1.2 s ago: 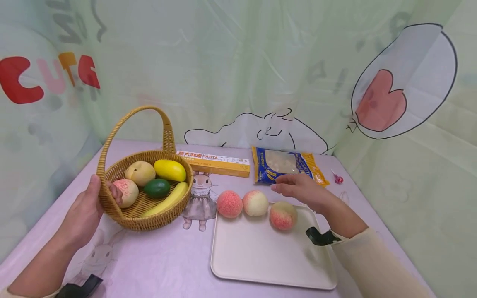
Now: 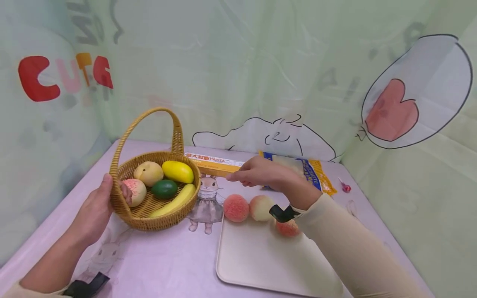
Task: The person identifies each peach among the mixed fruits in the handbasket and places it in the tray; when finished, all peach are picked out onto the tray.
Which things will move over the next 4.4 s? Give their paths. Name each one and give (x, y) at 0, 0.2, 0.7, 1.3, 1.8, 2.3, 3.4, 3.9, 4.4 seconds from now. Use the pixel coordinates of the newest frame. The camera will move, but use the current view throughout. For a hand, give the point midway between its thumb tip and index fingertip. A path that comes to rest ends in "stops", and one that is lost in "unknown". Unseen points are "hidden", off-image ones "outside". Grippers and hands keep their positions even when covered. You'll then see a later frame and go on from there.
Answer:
pale yellow round pear: (148, 173) (148, 173) (148, 173) (148, 173) (148, 173) (148, 175) (150, 169) (160, 161) (179, 156)
right hand: (243, 181) (234, 180) (207, 176) (173, 165) (156, 159) (152, 166) (158, 164) (170, 159) (185, 154)

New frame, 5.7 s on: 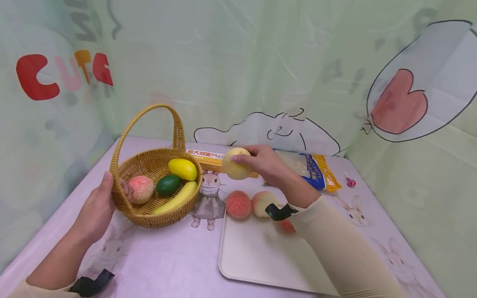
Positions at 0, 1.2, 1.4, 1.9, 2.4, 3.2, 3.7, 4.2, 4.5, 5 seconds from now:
pale yellow round pear: (238, 163) (320, 200) (323, 208) (318, 215) (316, 215) (312, 213) stops
right hand: (243, 156) (328, 193) (331, 200) (324, 206) (326, 200) (309, 181) (288, 178) (265, 174) (248, 173) (221, 166)

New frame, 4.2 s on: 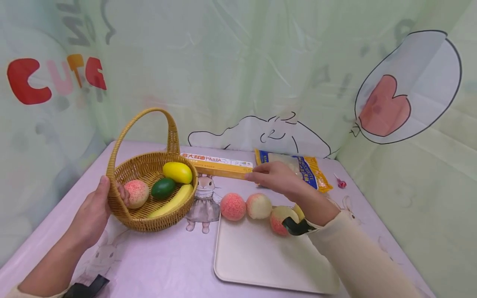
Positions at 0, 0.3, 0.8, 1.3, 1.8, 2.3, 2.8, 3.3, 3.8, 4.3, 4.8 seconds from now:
pink and cream peach: (136, 194) (136, 194) (136, 194) (136, 194) (136, 194) (136, 194) (136, 192) (137, 195) (138, 195) (138, 191) (140, 182)
right hand: (259, 175) (242, 175) (216, 168) (183, 165) (162, 168) (150, 167) (140, 182) (144, 189) (144, 188) (144, 184) (146, 176)

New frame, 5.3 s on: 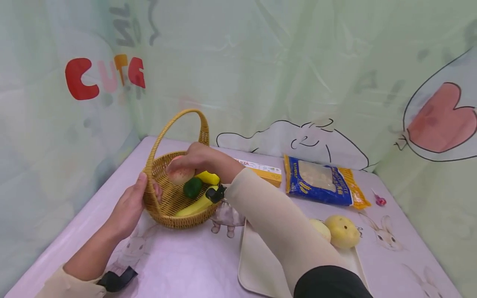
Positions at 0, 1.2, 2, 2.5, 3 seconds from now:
pink and cream peach: (180, 171) (231, 175) (257, 207) (263, 237) (259, 248)
right hand: (188, 167) (235, 171) (261, 202) (267, 230) (264, 242)

